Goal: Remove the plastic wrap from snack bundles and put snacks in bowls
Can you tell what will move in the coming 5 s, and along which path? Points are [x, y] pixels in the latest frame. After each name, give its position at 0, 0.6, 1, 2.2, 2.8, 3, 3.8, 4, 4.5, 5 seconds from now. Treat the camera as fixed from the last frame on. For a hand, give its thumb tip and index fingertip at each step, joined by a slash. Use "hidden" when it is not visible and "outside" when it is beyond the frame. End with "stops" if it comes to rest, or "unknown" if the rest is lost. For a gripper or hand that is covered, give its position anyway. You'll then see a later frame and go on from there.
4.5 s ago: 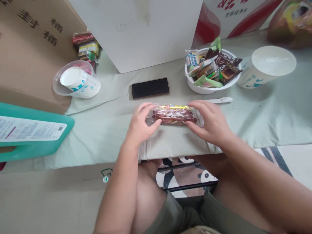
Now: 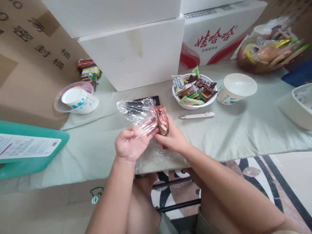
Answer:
bundle of red, brown and yellow snack bars: [162, 122] [166, 123] [166, 128] [169, 121] [144, 120] [129, 121] [206, 81] [208, 81] [218, 83] [201, 84]
clear plastic wrap: [141, 120] [143, 134] [153, 125] [144, 118] [144, 118] [164, 119] [172, 118] stops
left hand: [134, 130]/[132, 139] [130, 118]/[133, 132] [149, 103]/[153, 114] [158, 126]/[153, 122] [157, 121]/[153, 115] [143, 117]/[135, 111] [202, 91]/[209, 72] [206, 92]/[209, 77] [220, 89]/[221, 79] [209, 94]/[207, 86]
right hand: [156, 137]/[158, 115] [163, 131]/[164, 115] [159, 137]/[156, 117] [163, 127]/[165, 116] [153, 134]/[152, 131] [160, 133]/[159, 133] [173, 127]/[169, 127] stops

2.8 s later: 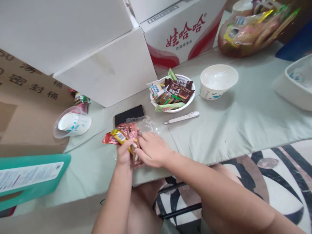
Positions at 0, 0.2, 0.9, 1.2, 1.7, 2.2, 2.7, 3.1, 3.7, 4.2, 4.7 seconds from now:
bundle of red, brown and yellow snack bars: [124, 136] [106, 143] [179, 84] [180, 84] [191, 84] [177, 87] [172, 90] stops
clear plastic wrap: [144, 127] [143, 132] [152, 128] [152, 128] [151, 129] [152, 130] [153, 131] [157, 139] [147, 152] [152, 147] [147, 145]
left hand: [134, 137]/[132, 129] [115, 138]/[109, 132] [176, 95]/[182, 73] [178, 97]/[181, 79] [193, 90]/[196, 78] [186, 96]/[185, 87] [157, 106]/[161, 100] [154, 159]/[152, 141] [131, 152]/[131, 155] [157, 151]/[155, 136] [152, 145]/[148, 131]
right hand: [132, 149]/[136, 144] [142, 146]/[144, 144] [156, 137]/[154, 136] [155, 138]/[153, 136] [155, 138]/[152, 136] [155, 139]/[152, 137] [155, 139]/[152, 137] [174, 144]/[165, 139] [169, 140]/[170, 131] [171, 131]/[171, 125] [161, 181]/[145, 179]

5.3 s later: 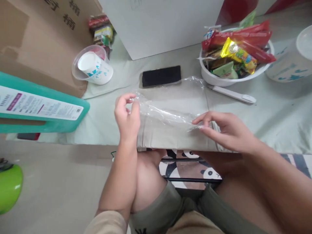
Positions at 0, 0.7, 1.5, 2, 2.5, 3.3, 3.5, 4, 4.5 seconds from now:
clear plastic wrap: [168, 110] [173, 107] [176, 114] [182, 109] [211, 112] [180, 120] [182, 117] [178, 123] [178, 122]
left hand: [134, 103]/[136, 98] [135, 118]/[140, 119] [141, 110]/[140, 108] [152, 109]/[146, 102] [152, 98]/[169, 101] [174, 110]/[174, 103] [182, 122]/[183, 111] [168, 106]/[169, 106] [171, 106]/[164, 100]
right hand: [197, 128]/[204, 133] [214, 99]/[218, 102] [200, 111]/[200, 98] [180, 134]/[171, 119] [206, 103]/[205, 111] [186, 119]/[185, 114] [190, 112]/[193, 110] [194, 112]/[201, 110] [191, 114]/[197, 99]

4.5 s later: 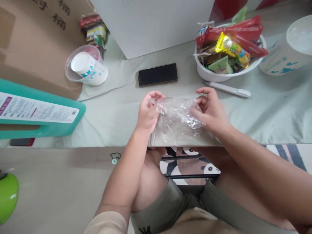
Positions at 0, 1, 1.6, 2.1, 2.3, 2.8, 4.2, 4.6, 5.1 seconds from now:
clear plastic wrap: [177, 118] [179, 123] [176, 122] [176, 122] [175, 123] [175, 124] [179, 111] [182, 111] [183, 112]
left hand: [169, 103]/[162, 97] [174, 103]/[169, 103] [168, 101]/[168, 105] [159, 92]/[167, 104] [166, 101]/[168, 105] [168, 107]/[168, 106] [176, 111]/[169, 107] [174, 106]/[172, 99] [172, 98]/[174, 103]
right hand: [189, 110]/[195, 95] [189, 107]/[192, 107] [189, 111]/[189, 109] [189, 110]/[189, 108] [189, 111]/[188, 109] [189, 111]/[187, 110] [199, 97]/[194, 98] [186, 110]/[186, 115] [191, 110]/[186, 111]

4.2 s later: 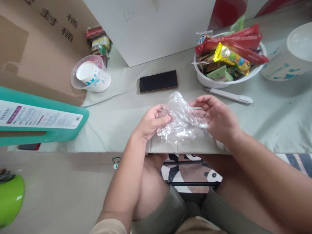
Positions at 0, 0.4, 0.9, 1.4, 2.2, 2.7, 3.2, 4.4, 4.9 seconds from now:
clear plastic wrap: [178, 119] [182, 118] [183, 119] [195, 122] [201, 104] [200, 115] [206, 105] outside hidden
left hand: [175, 119]/[169, 114] [174, 114]/[172, 106] [172, 106]/[174, 110] [185, 112]/[175, 115] [184, 104]/[182, 103] [204, 113]/[203, 103] [205, 103]/[202, 101] outside [281, 59]/[297, 57]
right hand: [198, 106]/[194, 106] [186, 118]/[186, 122] [191, 117]/[186, 118] [209, 110]/[207, 111] [211, 114]/[219, 114] [202, 118]/[203, 119] [204, 110]/[203, 112] [222, 86]/[217, 88] [228, 84]/[228, 85]

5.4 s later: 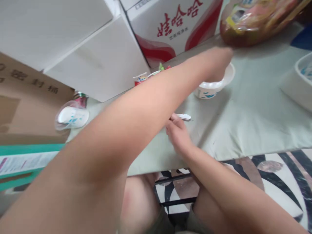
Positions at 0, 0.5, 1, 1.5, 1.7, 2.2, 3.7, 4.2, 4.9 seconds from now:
clear plastic bowl holding a paper cup: [72, 116] [72, 116] [72, 116] [79, 121] [86, 122] [113, 106] [124, 97] stops
pink wrapped snack bundle: [80, 101] [80, 101] [80, 101] [80, 101] [80, 101] [80, 101] [80, 101] [120, 138] [114, 138]
yellow and green wrapped snack bundle: [82, 92] [82, 92] [82, 92] [82, 92] [82, 92] [82, 92] [82, 92] [93, 135] [60, 148]
dark red wrapped snack bundle: [75, 85] [75, 85] [75, 85] [75, 85] [75, 85] [75, 85] [72, 103] [72, 130] [54, 136]
left hand: [216, 66]/[214, 72] [136, 152]/[124, 159] [84, 143]/[86, 149] [72, 146]/[78, 150] [71, 148]/[77, 152] [69, 150]/[77, 155] [83, 149]/[87, 155] [83, 151]/[78, 147] [87, 159]/[66, 153]
right hand: [162, 123]/[163, 123] [140, 149]/[140, 149] [97, 147]/[98, 148] [74, 116]/[74, 107] [81, 118]/[81, 109] [107, 111]/[110, 97] [67, 104]/[77, 98] [71, 131]/[83, 121] [166, 146]/[166, 140]

